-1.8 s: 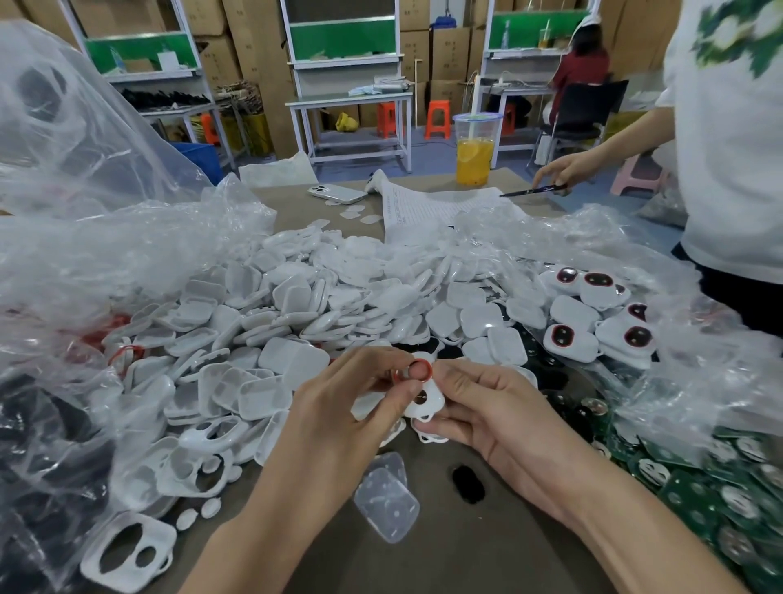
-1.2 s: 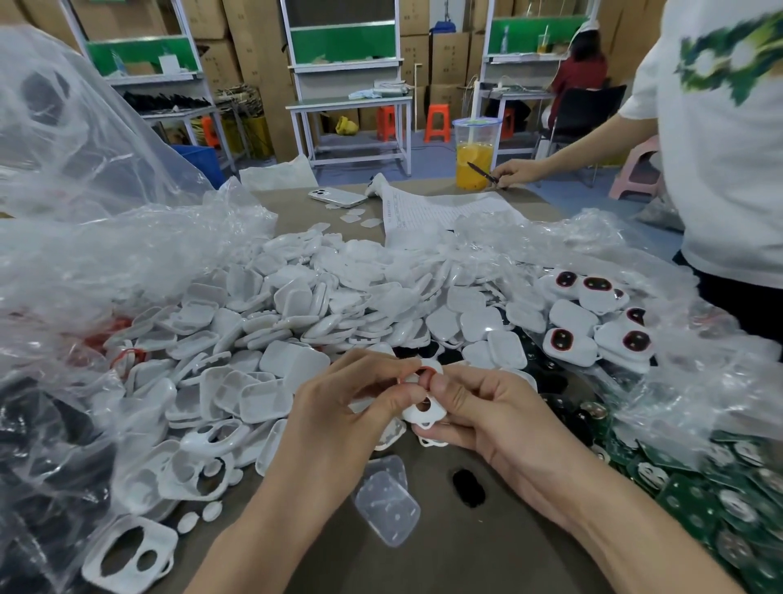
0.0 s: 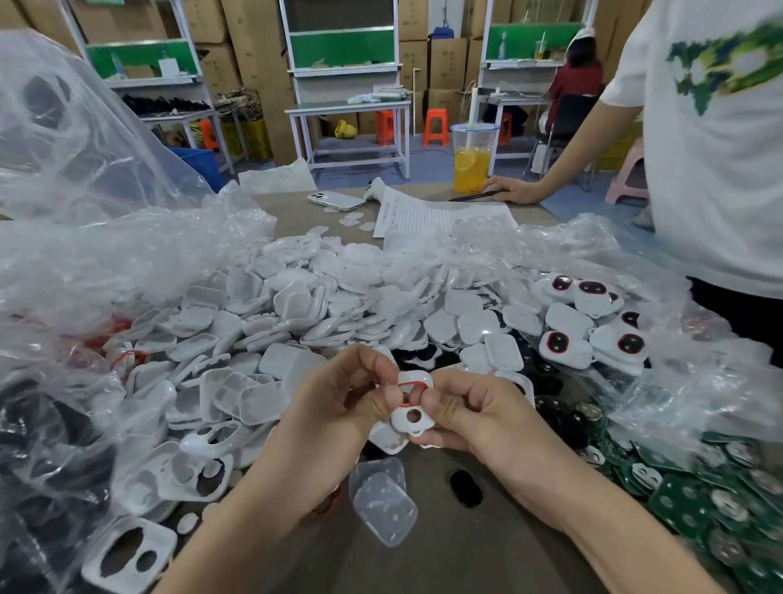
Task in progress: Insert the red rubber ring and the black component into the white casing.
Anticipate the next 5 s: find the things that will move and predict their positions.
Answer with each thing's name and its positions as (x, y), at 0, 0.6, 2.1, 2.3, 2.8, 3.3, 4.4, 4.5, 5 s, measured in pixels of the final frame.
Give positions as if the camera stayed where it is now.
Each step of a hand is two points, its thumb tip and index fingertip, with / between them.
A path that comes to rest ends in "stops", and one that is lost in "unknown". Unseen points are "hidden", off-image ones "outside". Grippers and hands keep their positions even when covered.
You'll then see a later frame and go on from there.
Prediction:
white plastic casing with two holes: (412, 405) (421, 380) (420, 390) (422, 391) (429, 388) (425, 364) (486, 354) (485, 353) (463, 359)
red rubber ring: (412, 391) (421, 367) hidden hidden hidden (433, 360) (485, 341) (483, 342) (460, 349)
black oval component: (465, 487) (465, 487) (465, 487) (465, 487) (465, 487) (465, 487) (421, 367) (421, 366) (406, 356)
left hand: (398, 389)/(398, 394) (411, 365)/(422, 349) (419, 362)/(424, 375) (417, 360)/(417, 381) (428, 369)/(427, 385) (412, 358)/(433, 379) (419, 378)/(444, 357) (419, 376)/(444, 357) (409, 367)/(420, 348)
right hand: (419, 388)/(395, 393) (435, 363)/(408, 360) (431, 362)/(406, 369) (431, 360)/(406, 371) (440, 362)/(415, 366) (415, 385)/(415, 327) (469, 353)/(463, 326) (468, 354)/(461, 324) (449, 364)/(442, 338)

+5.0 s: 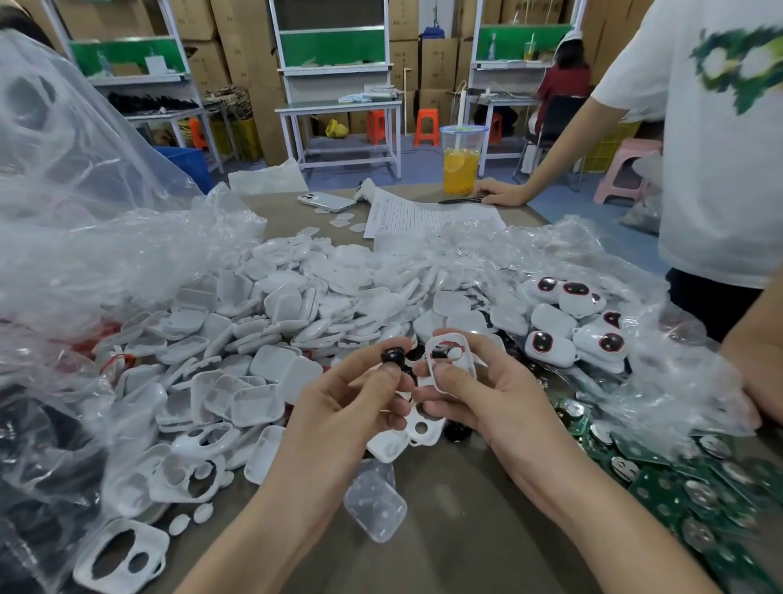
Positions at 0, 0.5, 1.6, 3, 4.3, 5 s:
white plastic casing with two holes: (450, 360) (428, 373) (408, 366) (517, 342) (567, 301) (593, 332)
red rubber ring: (448, 350) (430, 361) hidden (507, 328) (573, 296) hidden
black oval component: (394, 358) (404, 370) (407, 357) (508, 328) (574, 296) (607, 325)
left hand: (397, 368)/(408, 349) (400, 368)/(408, 350) (399, 354)/(400, 361) (401, 374)/(425, 350) (513, 493)/(517, 474) (606, 534)/(581, 523)
right hand: (436, 365)/(430, 340) (425, 371)/(417, 351) (404, 371)/(397, 341) (490, 354)/(497, 310) (565, 299)/(562, 289) (592, 329)/(608, 325)

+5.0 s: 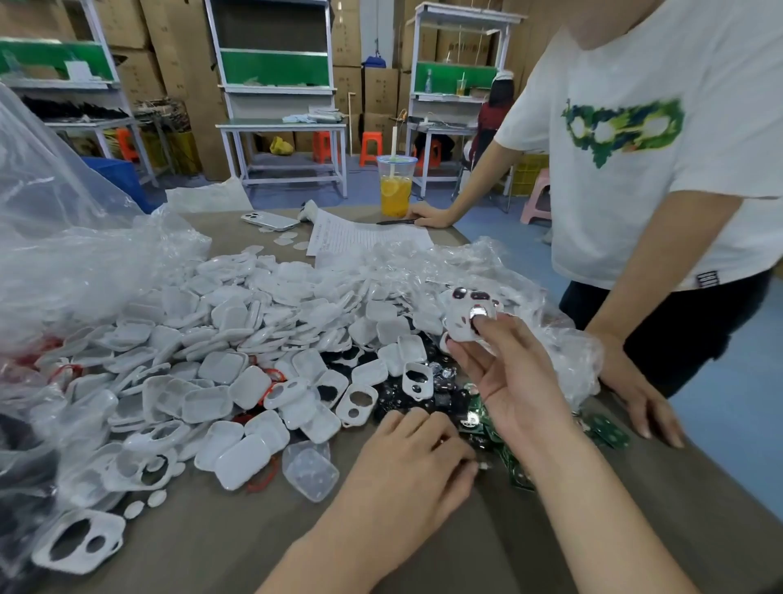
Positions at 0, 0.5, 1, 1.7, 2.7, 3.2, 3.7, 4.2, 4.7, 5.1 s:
white plastic casing with two holes: (469, 322) (373, 445) (372, 453) stops
black oval component: (480, 317) (381, 433) (382, 439) (382, 447) stops
green circuit board: hidden (338, 376) (334, 376) (303, 392) (308, 392) hidden hidden hidden (302, 389) (302, 389)
left hand: (480, 467)/(468, 466) (318, 372)/(333, 388) (314, 370)/(331, 384) (276, 367)/(284, 379) (306, 398)/(310, 383) (309, 368)/(319, 357) (326, 366)/(330, 355) (331, 366)/(326, 366) (331, 362)/(333, 352) (334, 365)/(336, 357)
right hand: (470, 321)/(483, 318) (377, 428)/(387, 428) (381, 426)/(395, 440) (407, 416)/(395, 412) (309, 411)/(312, 402) (335, 351)/(331, 356) (336, 351)/(323, 358) (334, 356)/(316, 371) stops

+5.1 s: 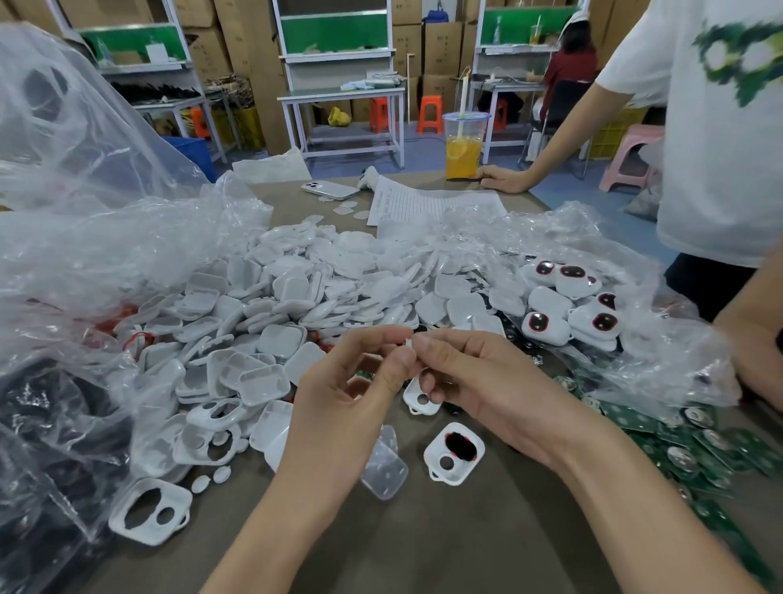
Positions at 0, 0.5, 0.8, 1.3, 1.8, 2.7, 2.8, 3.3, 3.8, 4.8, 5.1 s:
white plastic casing with two holes: (454, 453) (454, 453) (461, 456) (467, 462) (464, 448) (452, 431) (451, 428) (444, 433) (435, 449) (445, 448) (445, 448)
red rubber ring: (460, 446) (460, 446) hidden hidden hidden (463, 426) (463, 423) (455, 429) (446, 443) hidden hidden
black oval component: (460, 446) (460, 446) (467, 449) (471, 457) (469, 442) (464, 426) (464, 423) (455, 429) (446, 443) (460, 448) (460, 448)
small white round button: (410, 345) hidden hidden hidden (456, 464) (441, 440) (440, 436) hidden hidden hidden hidden
left hand: (411, 352)/(412, 341) (409, 416)/(419, 409) (447, 453)/(439, 454) (455, 466)/(449, 466) (448, 457)/(446, 453) (439, 431)/(441, 417) (431, 422)/(430, 398) (430, 433)/(440, 402) (433, 454)/(444, 419) (358, 382)/(363, 362) (384, 428)/(399, 405)
right hand: (413, 340)/(393, 355) (482, 416)/(460, 415) (457, 489)/(455, 465) (463, 495)/(463, 471) (457, 486)/(461, 473) (457, 462)/(460, 456) (458, 458)/(461, 449) (449, 467)/(454, 461) (445, 477)/(445, 462) (442, 472)/(434, 450) (441, 469)/(436, 451)

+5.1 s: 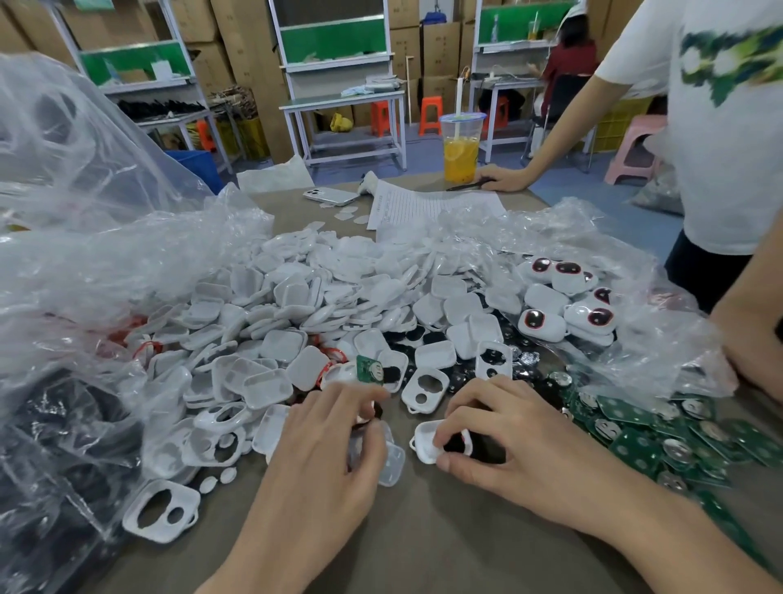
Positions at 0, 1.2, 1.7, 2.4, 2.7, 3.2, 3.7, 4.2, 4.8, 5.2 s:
translucent silicone liner: (387, 463) (466, 374) (448, 393) (439, 429) (447, 431) (449, 434) (453, 435) (443, 437) stops
left hand: (380, 424)/(394, 402) (454, 387)/(458, 356) (449, 382)/(448, 385) (421, 411)/(423, 403) (431, 414)/(432, 414) (430, 419)/(433, 422) (450, 426)/(450, 429) (413, 437)/(438, 458) (370, 387)/(382, 371) (368, 396)/(371, 371)
right hand: (436, 463)/(433, 446) (468, 372)/(456, 365) (472, 374)/(459, 358) (468, 403)/(453, 398) (457, 474)/(451, 402) (451, 469)/(445, 411) (451, 468)/(457, 453) (450, 470)/(456, 453) (450, 469)/(450, 443) (450, 444)/(439, 398)

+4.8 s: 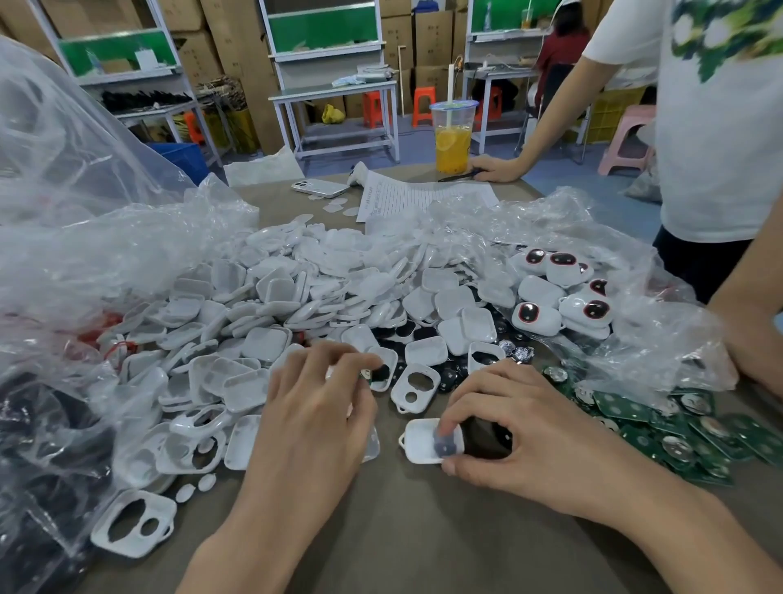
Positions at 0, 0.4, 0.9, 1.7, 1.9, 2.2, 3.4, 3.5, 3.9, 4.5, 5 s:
green circuit board: (360, 371) (362, 374) (429, 390) (440, 391) (439, 383) (433, 376) (309, 333) (321, 327) (392, 422) (420, 438) (428, 439)
left hand: (356, 388)/(370, 371) (356, 396)/(358, 370) (421, 386)/(430, 385) (416, 395)/(451, 369) (398, 388)/(440, 363) (406, 377)/(432, 377) (292, 318)/(329, 306) (312, 334)/(334, 309) (407, 441)/(406, 418) (438, 462)/(431, 443) (435, 456)/(439, 442)
right hand: (441, 474)/(441, 446) (440, 449)/(429, 399) (454, 395)/(447, 391) (463, 383)/(459, 392) (464, 382)/(460, 389) (453, 378)/(456, 384) (446, 448)/(458, 416) (441, 477)/(448, 424) (441, 478)/(420, 415) (433, 473)/(418, 406) (436, 469)/(418, 405)

